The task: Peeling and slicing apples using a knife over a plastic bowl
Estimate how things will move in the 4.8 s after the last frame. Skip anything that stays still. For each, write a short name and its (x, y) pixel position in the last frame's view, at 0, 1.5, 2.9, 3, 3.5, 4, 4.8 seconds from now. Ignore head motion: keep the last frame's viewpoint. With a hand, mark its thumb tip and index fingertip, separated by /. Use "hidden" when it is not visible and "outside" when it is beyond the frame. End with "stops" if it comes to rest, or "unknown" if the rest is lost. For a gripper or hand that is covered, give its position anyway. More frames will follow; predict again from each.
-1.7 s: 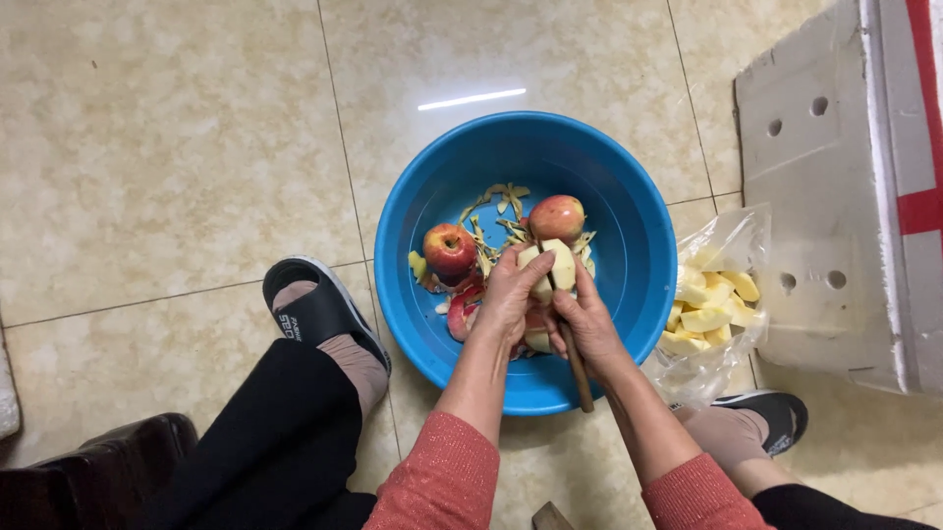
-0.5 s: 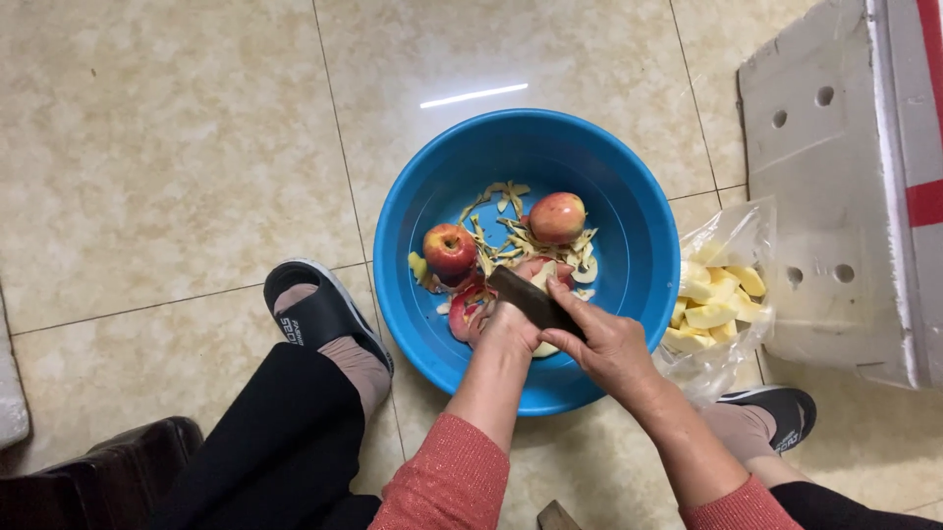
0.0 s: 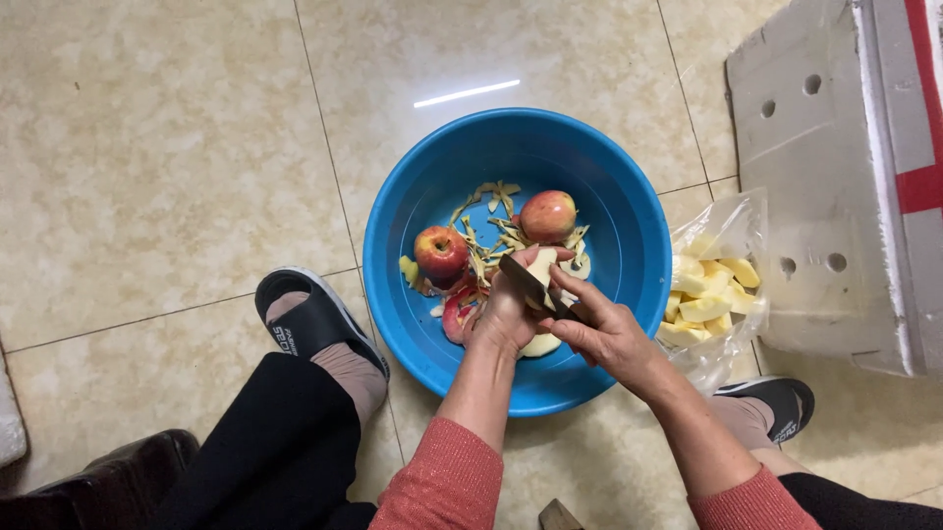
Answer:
knife with dark blade and wooden handle: (557, 305) (562, 283) (746, 323) (746, 315) (675, 353) (598, 331) (598, 315)
peeled apple wedge: (541, 275) (531, 293) hidden hidden hidden hidden hidden
peeled apple wedge: hidden hidden hidden hidden (539, 304) (565, 270) (575, 278)
left hand: (535, 244)/(572, 249) (534, 251)/(554, 250) (534, 338)/(508, 303) (534, 344)/(509, 303) (527, 301)/(526, 273) (543, 281)/(559, 231) (564, 284)/(577, 236)
right hand: (551, 327)/(549, 269) (549, 296)/(552, 262) (720, 309)/(792, 287) (719, 303)/(792, 278) (660, 323)/(687, 264) (574, 349)/(583, 283) (584, 329)/(589, 269)

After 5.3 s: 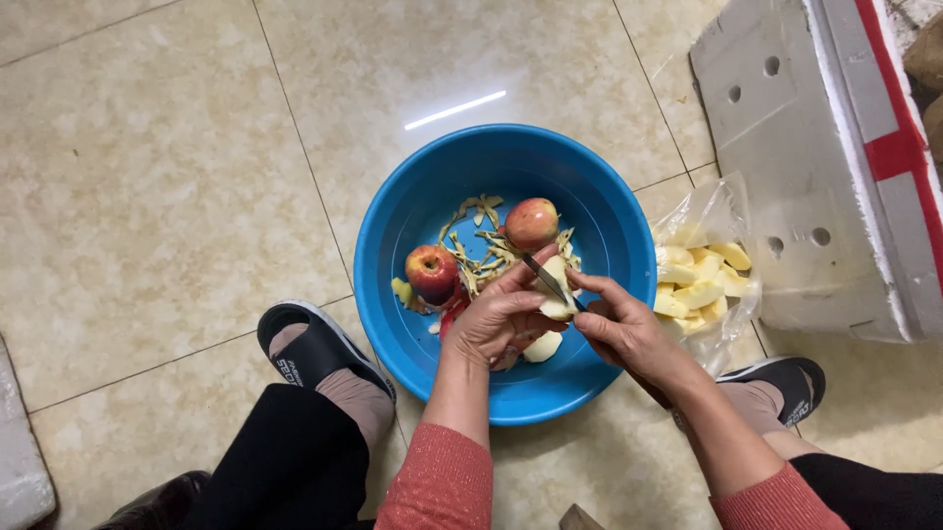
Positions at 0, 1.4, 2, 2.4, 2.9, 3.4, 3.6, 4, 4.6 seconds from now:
knife with dark blade and wooden handle: (586, 319) (581, 316) (612, 308) (744, 307) (746, 297) (664, 350) (606, 343) (574, 325) (578, 307)
peeled apple wedge: (556, 289) (549, 265) (558, 275) hidden hidden hidden hidden hidden hidden
peeled apple wedge: (542, 347) (542, 347) (542, 347) (542, 347) (551, 334) (550, 285) (533, 272) (538, 267) (552, 280)
left hand: (543, 296)/(553, 240) (554, 286)/(547, 260) (569, 287)/(550, 259) (540, 328)/(536, 327) (549, 349)/(537, 330) (524, 265)/(549, 253) (516, 247)/(542, 238) (519, 236)/(561, 235) (545, 250)/(578, 245)
right hand: (578, 318)/(568, 272) (569, 293)/(569, 254) (591, 276)/(617, 236) (708, 291)/(772, 248) (717, 277)/(775, 243) (645, 309)/(652, 255) (590, 336)/(592, 275) (559, 342)/(561, 276) (558, 324)/(557, 270)

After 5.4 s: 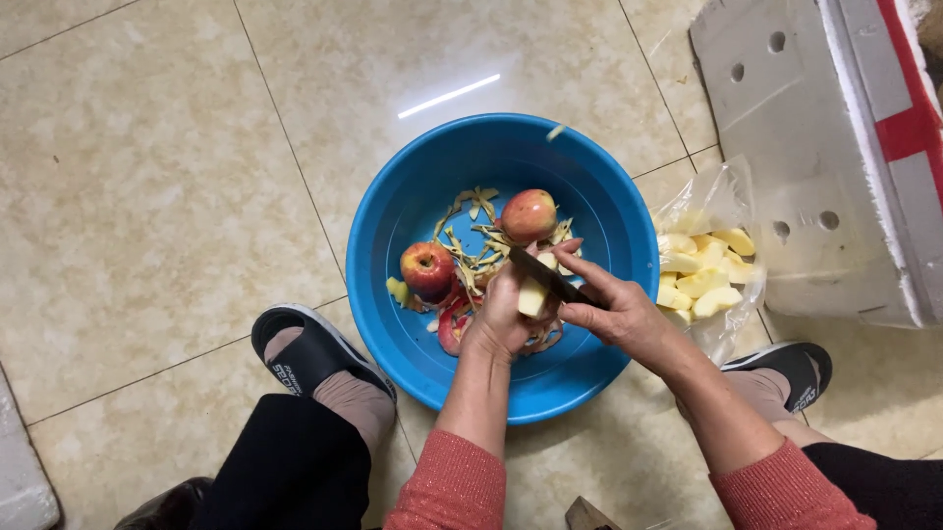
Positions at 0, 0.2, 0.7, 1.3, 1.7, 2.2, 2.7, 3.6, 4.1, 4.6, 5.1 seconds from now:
knife with dark blade and wooden handle: (572, 293) (568, 288) (611, 326) (612, 329) (689, 316) (741, 275) (716, 273) (634, 320) (657, 287) (658, 316) (560, 337)
peeled apple wedge: (535, 287) (531, 296) (522, 294) (584, 277) (674, 273) hidden hidden hidden hidden hidden hidden
red and yellow apple: (529, 215) (529, 215) (529, 215) (529, 215) (529, 215) (529, 215) (529, 215) (528, 210) (532, 209) (570, 225) (551, 350)
curled red and yellow apple peel strip: (529, 278) (529, 278) (529, 278) (529, 278) (529, 278) (525, 301) (522, 322) (531, 311) (531, 311) hidden hidden
left hand: (539, 234)/(564, 248) (542, 243)/(553, 258) (494, 244)/(544, 243) (561, 260)/(559, 251) (670, 286)/(658, 271) (524, 296)/(514, 277) (516, 306)/(504, 306) (543, 241)/(526, 189) (552, 231)/(513, 191) (557, 236)/(536, 201) (529, 334)/(493, 264)
right hand: (561, 313)/(557, 254) (557, 310)/(553, 256) (588, 273)/(567, 267) (580, 296)/(623, 236) (654, 316)/(708, 238) (716, 260)/(771, 216) (691, 263)/(742, 201) (631, 293)/(636, 252) (665, 270)/(648, 245) (654, 296)/(651, 237) (567, 366)/(548, 298)

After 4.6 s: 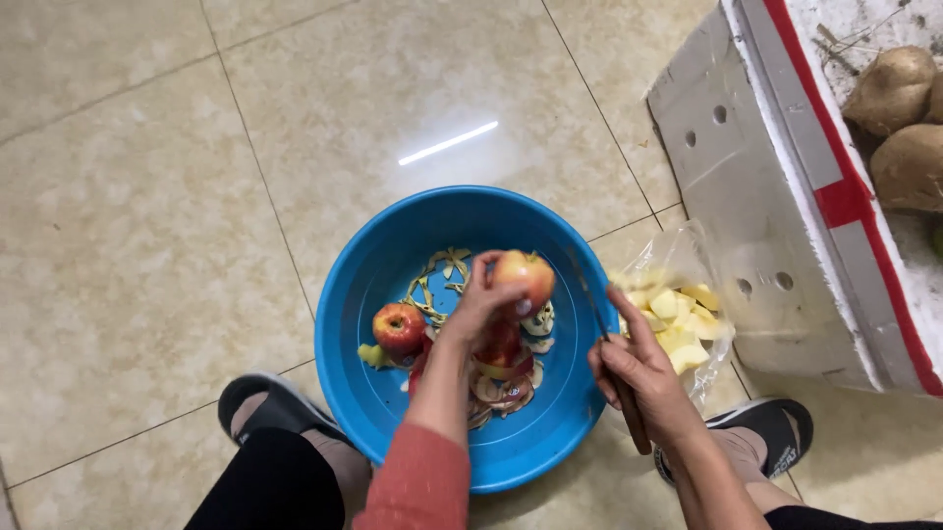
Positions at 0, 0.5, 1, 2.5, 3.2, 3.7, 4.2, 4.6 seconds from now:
knife with dark blade and wooden handle: (613, 365) (516, 388) (525, 398) (545, 397) (586, 408) (607, 356) (540, 370) (532, 365)
red and yellow apple: (522, 281) (484, 427) (525, 456) (521, 411) (539, 456) (484, 415) (474, 369) (461, 379)
left hand: (523, 288)/(506, 254) (489, 385)/(457, 317) (510, 403)/(464, 340) (462, 334)/(493, 321) (567, 393)/(517, 323) (502, 362)/(467, 315) (446, 317)/(478, 310) (453, 319)/(480, 316)
right hand: (606, 347)/(605, 289) (522, 417)/(505, 350) (515, 431)/(512, 363) (534, 434)/(537, 352) (577, 353)/(566, 310) (619, 303)/(598, 363) (539, 390)/(536, 320) (519, 393)/(525, 325)

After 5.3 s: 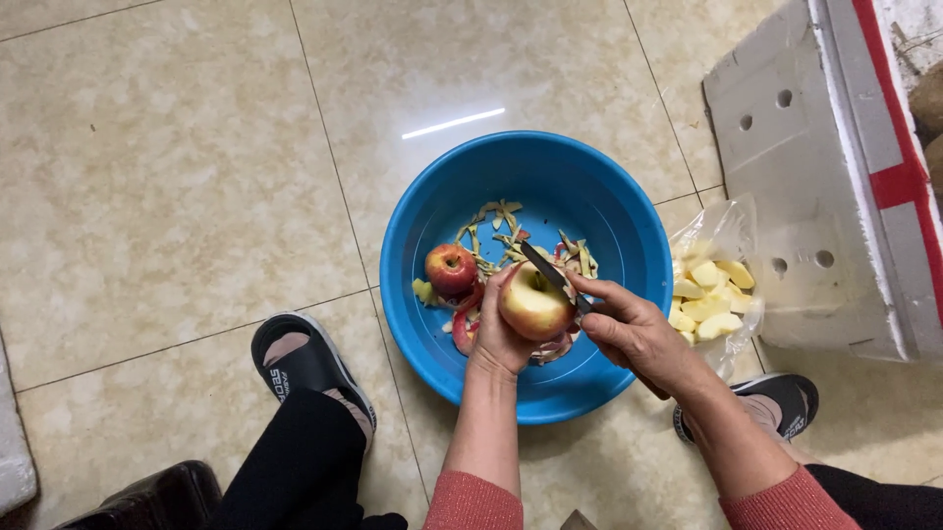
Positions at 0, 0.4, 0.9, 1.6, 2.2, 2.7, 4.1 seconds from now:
knife with dark blade and wooden handle: (584, 306) (588, 299) (592, 298) (603, 301) (598, 309) (598, 314) (598, 323)
red and yellow apple: (536, 300) (556, 277) (551, 293) (561, 282) (553, 288) (551, 307) (554, 322)
left hand: (503, 265)/(537, 268) (519, 254)/(546, 259) (511, 265)/(542, 265) (524, 252)/(561, 264) (513, 242)/(558, 258) (520, 258)/(555, 272) (534, 261)/(555, 275)
right hand: (588, 316)/(572, 272) (576, 316)/(584, 250) (592, 319)/(586, 269) (600, 318)/(596, 272) (590, 330)/(587, 262) (600, 335)/(591, 272) (604, 340)/(588, 298)

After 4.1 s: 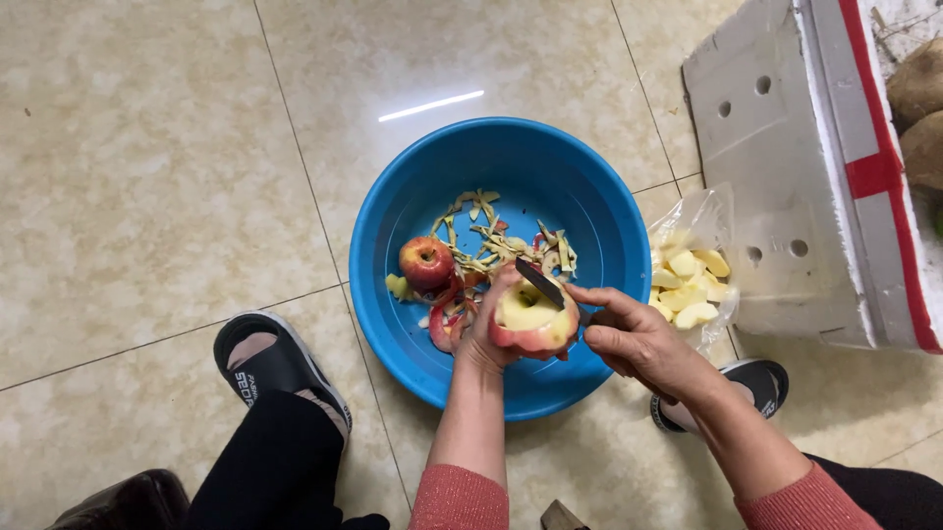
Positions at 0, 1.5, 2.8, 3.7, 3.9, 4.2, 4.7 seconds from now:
red and yellow apple: (533, 314) (528, 294) (525, 304) (529, 292) (531, 294) (531, 306) (535, 310)
left hand: (514, 251)/(534, 265) (476, 254)/(515, 254) (496, 269)/(527, 269) (490, 250)/(542, 265) (498, 256)/(541, 264) (497, 258)/(535, 263) (506, 260)/(563, 266)
right hand: (587, 333)/(570, 290) (565, 336)/(555, 275) (570, 335)/(556, 276) (573, 322)/(566, 278) (572, 333)/(568, 268) (579, 323)/(567, 285) (583, 327)/(569, 290)

